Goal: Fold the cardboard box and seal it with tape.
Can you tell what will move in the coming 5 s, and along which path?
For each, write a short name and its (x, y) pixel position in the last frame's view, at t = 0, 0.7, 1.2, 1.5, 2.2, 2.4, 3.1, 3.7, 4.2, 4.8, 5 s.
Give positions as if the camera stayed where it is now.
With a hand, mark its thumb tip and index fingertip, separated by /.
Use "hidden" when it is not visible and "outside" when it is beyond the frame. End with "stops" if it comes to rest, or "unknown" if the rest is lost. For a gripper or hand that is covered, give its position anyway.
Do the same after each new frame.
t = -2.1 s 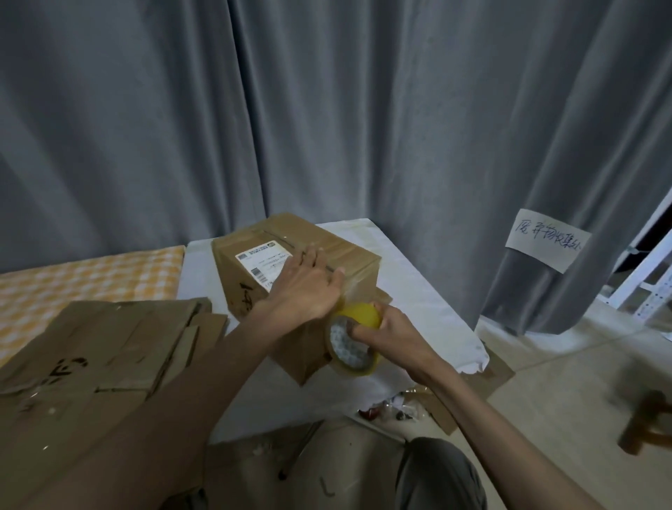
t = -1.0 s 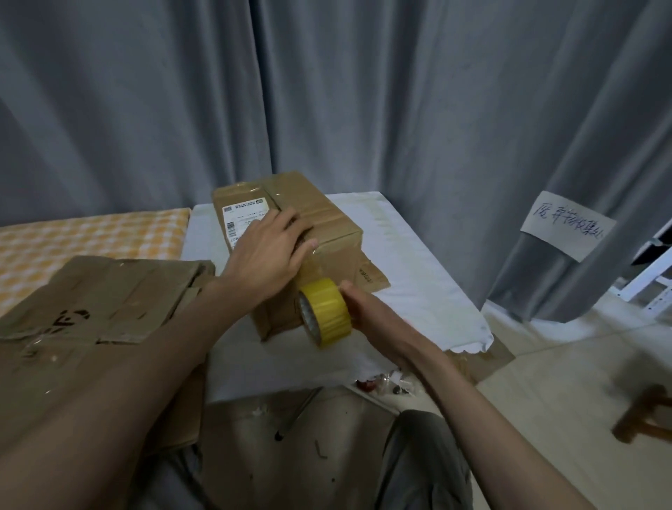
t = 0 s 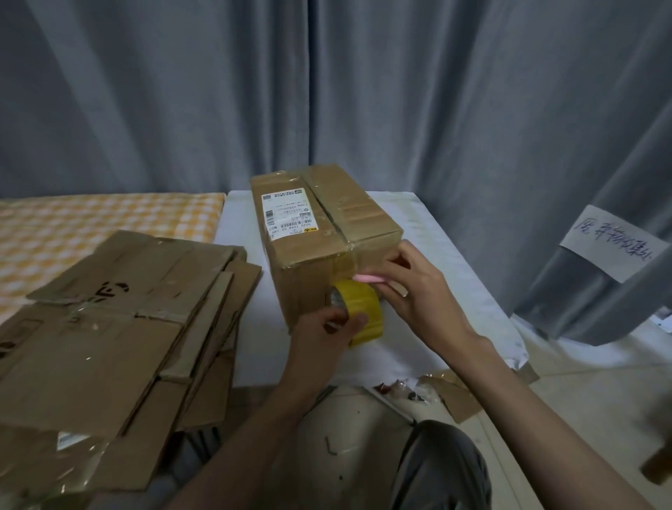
yellow tape roll: (357, 311) (360, 314) (361, 315) (361, 315) (378, 330) (391, 320) (414, 308) (429, 318) (477, 305) (463, 298) (463, 298)
small pink box cutter: (369, 279) (375, 272) (419, 301) hidden hidden hidden hidden hidden (423, 317) stops
left hand: (364, 313)/(359, 326) (361, 311)/(358, 329) (363, 309)/(359, 329) (364, 310)/(362, 325) (359, 256)/(361, 208) (364, 260)/(371, 210) (391, 264)/(394, 273) (405, 282)/(405, 287) (361, 250)/(361, 221) (355, 254)/(361, 228) (313, 194)/(323, 187)
right hand: (371, 278)/(360, 267) (374, 271)/(373, 270) (406, 313)/(411, 305) (358, 276)/(354, 278) (378, 295)/(377, 294) (392, 289)/(391, 287) (406, 294)/(414, 267) (420, 303)/(426, 299) (453, 307)/(457, 296) (359, 230)/(363, 268) (352, 230)/(357, 260)

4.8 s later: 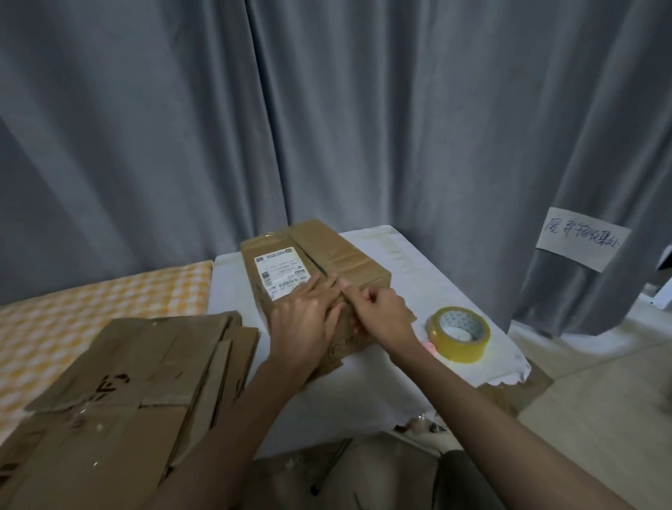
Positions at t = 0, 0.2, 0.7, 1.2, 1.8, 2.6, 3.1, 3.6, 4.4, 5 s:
brown cardboard box with shipping label: (313, 284) (312, 291) (318, 287) (335, 279) (327, 286) (322, 289) (335, 283) stops
yellow tape roll: (458, 333) (458, 333) (458, 333) (458, 333) (458, 333) (458, 333) (463, 314) (486, 282) (461, 267) (449, 295)
left hand: (344, 303)/(345, 278) (295, 256)/(303, 247) (286, 226)/(283, 228) (275, 232)/(265, 234) (287, 246)/(274, 242) (375, 264)/(359, 237) (400, 261)/(405, 233) (444, 256)/(447, 253) (381, 214)/(385, 211) (361, 197)/(370, 197)
right hand: (344, 280)/(355, 315) (338, 281)/(347, 309) (363, 270)/(365, 293) (399, 236)/(389, 241) (387, 238)/(380, 235) (440, 290)/(444, 298) (479, 330)/(461, 317) (478, 303)/(472, 292) (444, 269)/(436, 278) (432, 280)/(432, 299)

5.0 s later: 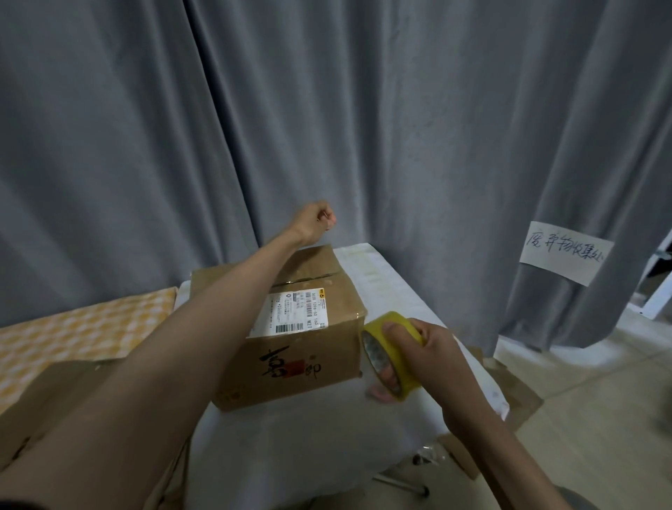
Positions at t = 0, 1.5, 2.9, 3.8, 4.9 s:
brown cardboard box with shipping label: (286, 326) (275, 323) (265, 317) (262, 316) (260, 322)
yellow tape roll: (393, 354) (385, 363) (360, 364) (364, 367) (359, 376)
small pink box cutter: (380, 393) (380, 393) (380, 393) (389, 316) (371, 337)
left hand: (322, 221)/(332, 222) (349, 302)/(358, 273) (336, 301)/(347, 279) (341, 342)/(341, 287) (357, 360)/(356, 383)
right hand: (389, 321)/(388, 343) (384, 336)/(379, 353) (379, 327)/(359, 347) (381, 313)/(387, 310) (363, 330)/(373, 333)

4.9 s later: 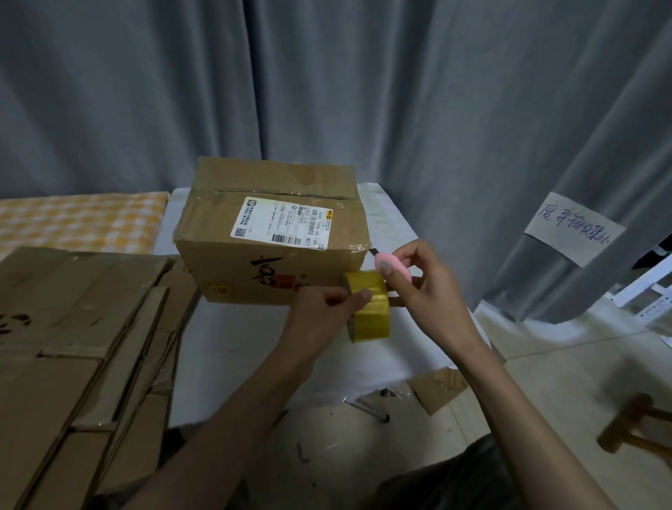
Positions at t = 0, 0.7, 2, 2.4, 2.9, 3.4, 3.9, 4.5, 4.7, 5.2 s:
yellow tape roll: (366, 305) (372, 313) (371, 312) (363, 310) (371, 328) (387, 319) (401, 313) (418, 313) (430, 299) (424, 291)
small pink box cutter: (392, 266) (380, 261) (402, 316) stops
left hand: (369, 288)/(362, 311) (368, 287)/(367, 305) (367, 288)/(368, 307) (370, 294)/(358, 315) (366, 253)/(367, 219) (396, 283)/(386, 280) (400, 275)/(393, 285) (418, 265)/(411, 256) (402, 260)/(404, 223) (368, 251)/(368, 219)
right hand: (381, 259)/(392, 264) (377, 262)/(367, 255) (385, 262)/(375, 276) (370, 278)/(371, 275) (377, 291)/(378, 292) (398, 286)/(392, 284) (399, 298)/(410, 279) (422, 298)/(429, 291) (432, 287)/(439, 279) (416, 297)/(415, 290)

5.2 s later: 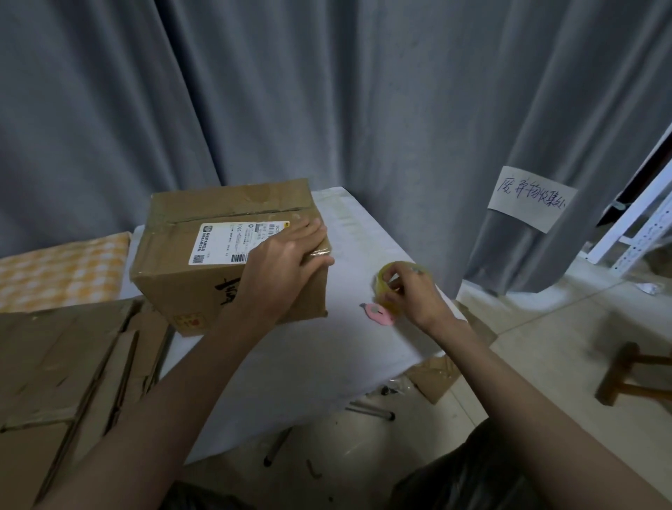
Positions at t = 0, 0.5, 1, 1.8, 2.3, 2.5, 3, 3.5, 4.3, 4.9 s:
left hand: (331, 258)/(325, 226) (323, 286)/(318, 253) (326, 287)/(321, 253) (319, 271)/(318, 241) (339, 248)/(324, 242) (328, 265)/(320, 246) (328, 258)/(317, 229) (322, 254)/(314, 229) (318, 248)/(314, 211) (166, 231)/(150, 230)
right hand: (390, 293)/(388, 286) (319, 184)/(310, 184) (326, 181)/(318, 185) (322, 202)/(318, 193) (326, 181)/(316, 195) (322, 201)/(316, 195) (319, 227)/(318, 201) (320, 246)/(319, 199) (306, 210)/(318, 208) (274, 253)/(300, 223)

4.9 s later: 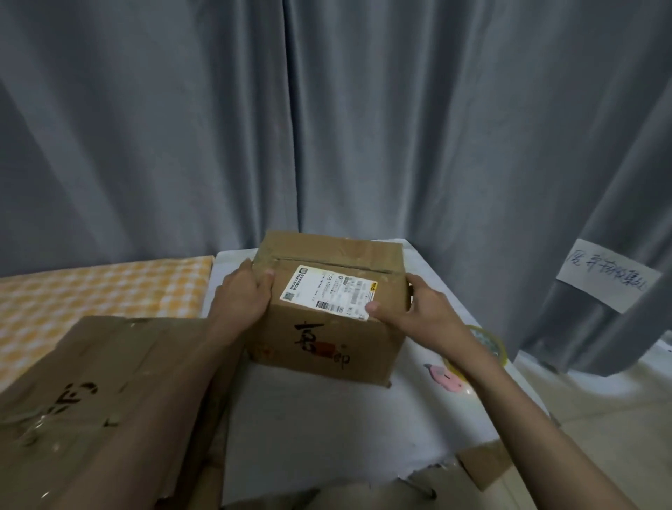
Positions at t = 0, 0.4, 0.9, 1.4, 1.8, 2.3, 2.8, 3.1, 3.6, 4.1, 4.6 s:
brown cardboard box with shipping label: (326, 307) (341, 298) (336, 299) (344, 300) (355, 300) stops
yellow tape roll: (478, 352) (478, 352) (478, 352) (474, 358) (476, 339) (480, 356) (478, 375) (454, 345) (485, 313) (466, 309) (445, 324)
left hand: (268, 266)/(250, 262) (276, 268)/(266, 268) (288, 267)/(282, 247) (307, 296)/(296, 269) (361, 286)/(358, 263) (453, 324)/(460, 315) (428, 315)/(424, 317) (375, 297)/(372, 298) (298, 272)/(298, 274) (296, 282)/(295, 282) (291, 295)/(289, 300)
right hand: (366, 303)/(387, 276) (405, 245)/(413, 234) (383, 288)/(395, 279) (460, 330)/(457, 331) (490, 360)/(478, 351) (495, 370)/(484, 356) (492, 326)/(469, 358) (477, 313)/(468, 337) (437, 278)/(487, 293) (418, 284)/(460, 286) (407, 293)/(443, 298)

